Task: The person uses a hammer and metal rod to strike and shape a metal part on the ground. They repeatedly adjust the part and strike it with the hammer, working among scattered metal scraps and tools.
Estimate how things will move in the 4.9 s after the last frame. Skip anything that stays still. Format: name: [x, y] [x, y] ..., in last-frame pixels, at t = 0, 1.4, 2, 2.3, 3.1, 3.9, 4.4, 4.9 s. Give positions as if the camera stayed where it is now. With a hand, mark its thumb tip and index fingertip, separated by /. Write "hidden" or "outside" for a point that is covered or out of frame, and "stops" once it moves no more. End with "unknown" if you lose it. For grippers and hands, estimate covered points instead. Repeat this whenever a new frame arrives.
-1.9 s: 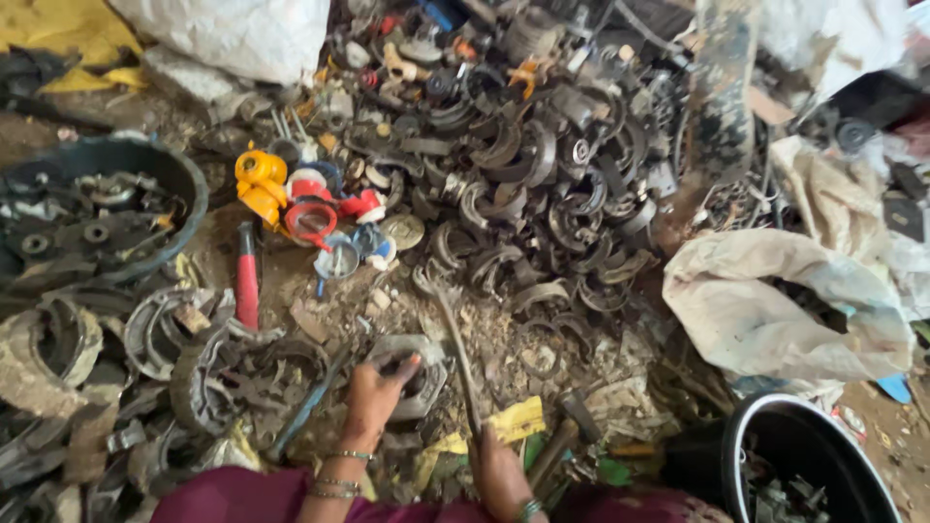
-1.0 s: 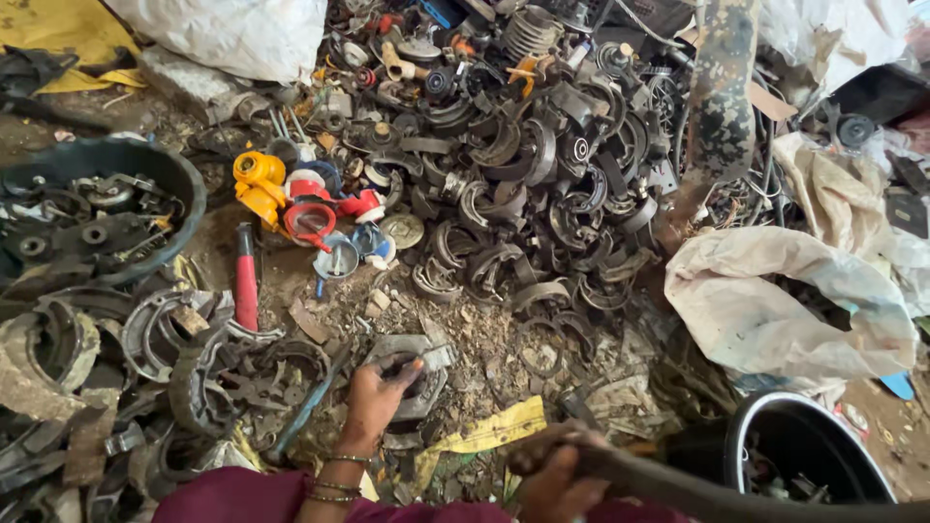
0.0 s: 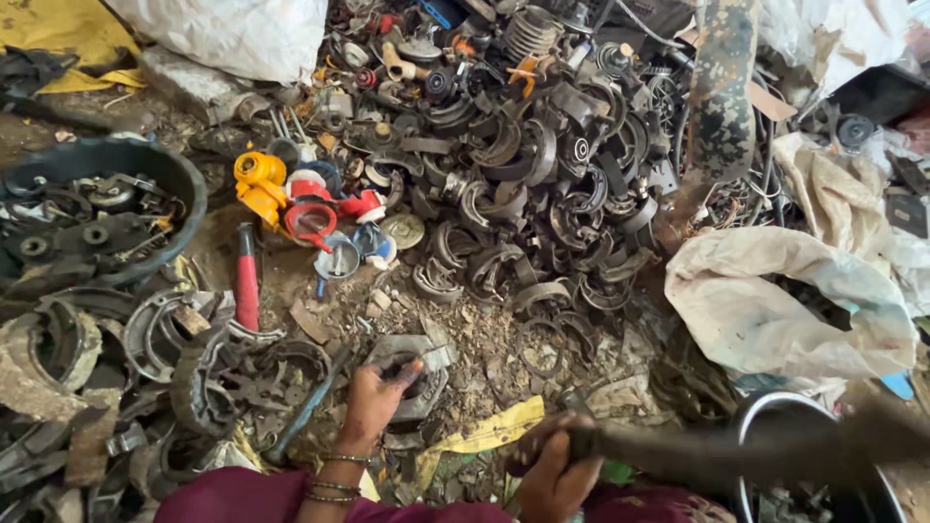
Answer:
long curved metal blade: [719, 456] [553, 334] [643, 336] [462, 365] [698, 401] [485, 352] [499, 358] [464, 366]
right hand: [544, 432]/[545, 426] [510, 430]/[524, 427] [549, 420]/[552, 411] [469, 436]/[485, 417] [547, 418]/[547, 410] [481, 426]/[494, 416] [488, 427]/[501, 418] [466, 436]/[482, 429]

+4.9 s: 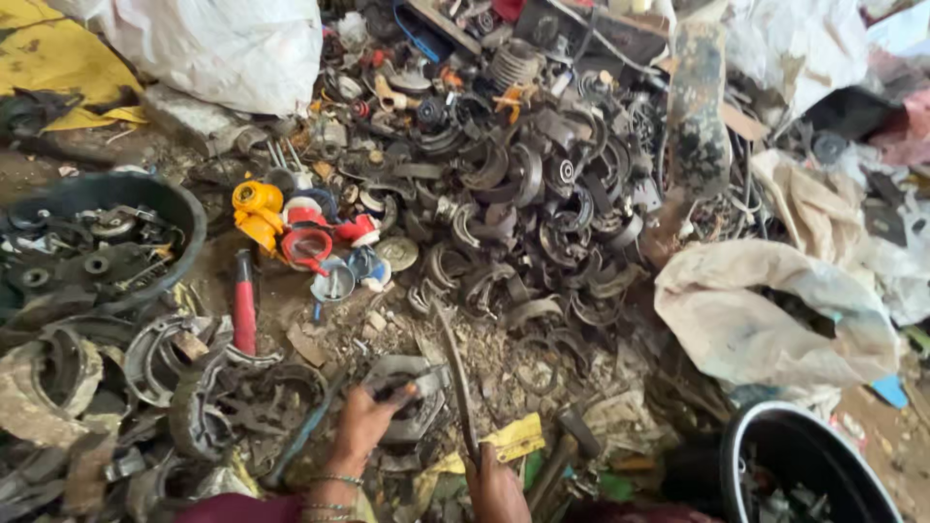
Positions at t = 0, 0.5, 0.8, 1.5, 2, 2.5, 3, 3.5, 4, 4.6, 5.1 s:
long curved metal blade: [459, 384] [475, 388] [718, 476] [453, 384] [452, 384] [456, 384] [475, 376] [484, 369] [523, 361] [444, 380] [439, 375]
curved metal brake shoe: [416, 386] [414, 385] [411, 379] [401, 380] [401, 378] [404, 379] [404, 381] [403, 382] [405, 383] [399, 383] [397, 383]
left hand: [405, 380]/[400, 366] [403, 383]/[397, 375] [402, 380]/[402, 374] [396, 384]/[396, 374] [394, 383]/[395, 378] [388, 387]/[390, 382] [387, 387]/[389, 384] [384, 391]/[390, 389] [383, 386]/[389, 388] [387, 384]/[388, 378] [385, 387]/[386, 379]
right hand: [463, 454]/[479, 447] [475, 452]/[488, 446] [540, 439]/[540, 436] [461, 464]/[473, 458] [476, 456]/[485, 448] [471, 455]/[471, 450] [472, 446]/[481, 441] [478, 451]/[486, 440] [477, 442]/[483, 436] [459, 450]/[471, 446] [460, 455]/[474, 442]

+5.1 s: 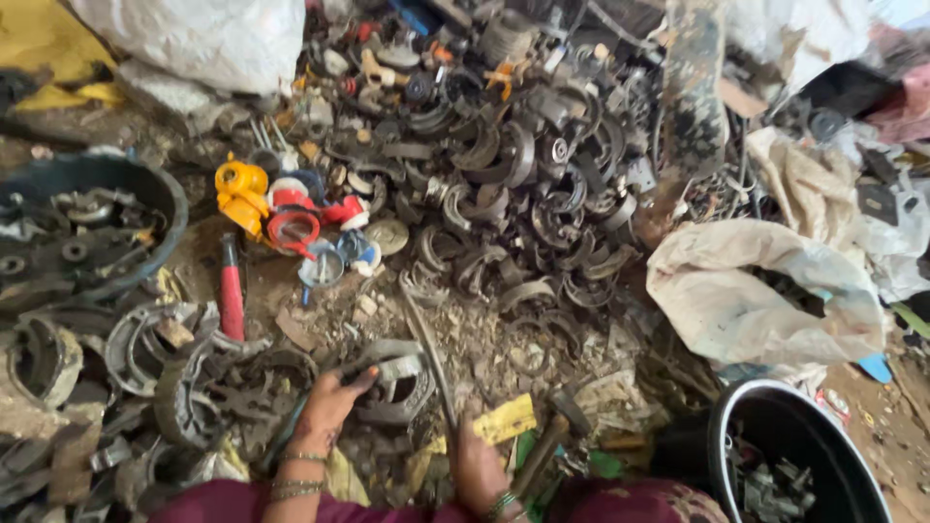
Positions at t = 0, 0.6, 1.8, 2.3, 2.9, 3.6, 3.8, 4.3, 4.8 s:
long curved metal blade: [433, 360] [454, 363] [480, 350] [479, 364] [478, 379] [479, 392] stops
curved metal brake shoe: [391, 369] [399, 379] [400, 371] [393, 379] [386, 389] [400, 384] [402, 386] [407, 388] [405, 369]
right hand: [456, 438]/[469, 425] [460, 425]/[470, 422] [475, 436]/[489, 423] unknown

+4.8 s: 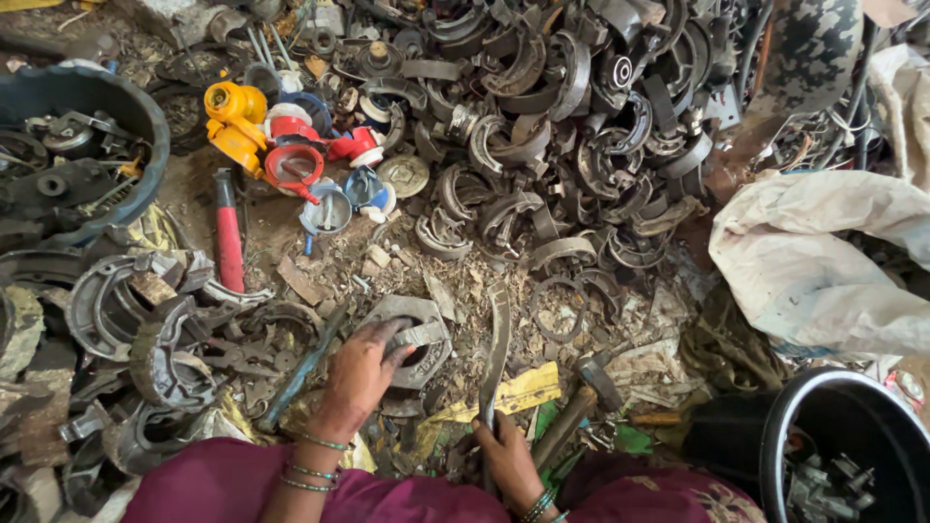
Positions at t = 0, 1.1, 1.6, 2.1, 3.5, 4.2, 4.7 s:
long curved metal blade: [496, 359] [458, 347] [491, 348] [465, 336] [451, 339] [521, 303] [524, 309]
curved metal brake shoe: [413, 337] [414, 346] [420, 358] [421, 356] [415, 353] [421, 347] [424, 357]
left hand: [411, 349]/[403, 322] [395, 352]/[397, 337] [396, 366]/[406, 330] [397, 369]/[402, 355] [401, 363]/[400, 355] [403, 355]/[403, 351] [406, 365]/[406, 364]
right hand: [475, 421]/[475, 427] [471, 427]/[485, 410] [489, 414]/[501, 400] [481, 412]/[494, 399] [480, 416]/[494, 404] [509, 413]/[524, 397] [509, 417]/[525, 401]

